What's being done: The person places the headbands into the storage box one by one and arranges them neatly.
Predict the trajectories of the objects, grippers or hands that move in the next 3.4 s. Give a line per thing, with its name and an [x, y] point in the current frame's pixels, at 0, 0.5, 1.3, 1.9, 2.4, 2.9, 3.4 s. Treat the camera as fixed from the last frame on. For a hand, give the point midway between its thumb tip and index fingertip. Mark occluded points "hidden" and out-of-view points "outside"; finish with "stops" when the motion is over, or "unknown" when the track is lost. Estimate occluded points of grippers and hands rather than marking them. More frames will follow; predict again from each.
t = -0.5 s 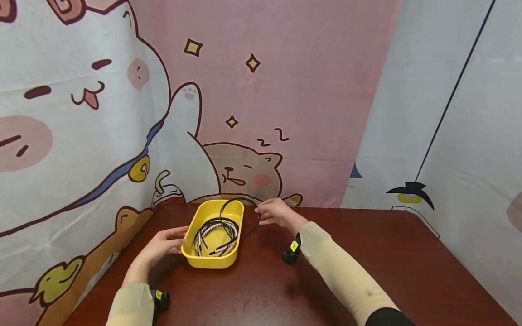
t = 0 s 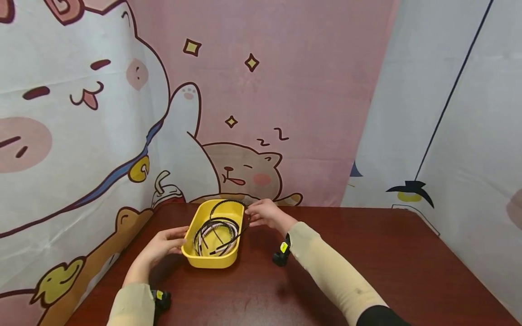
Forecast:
black headband: [228, 217] [221, 221] [217, 227] [216, 232] stops
right hand: [251, 211] [243, 215] [236, 221] [238, 224] [242, 222] [266, 214] [294, 211]

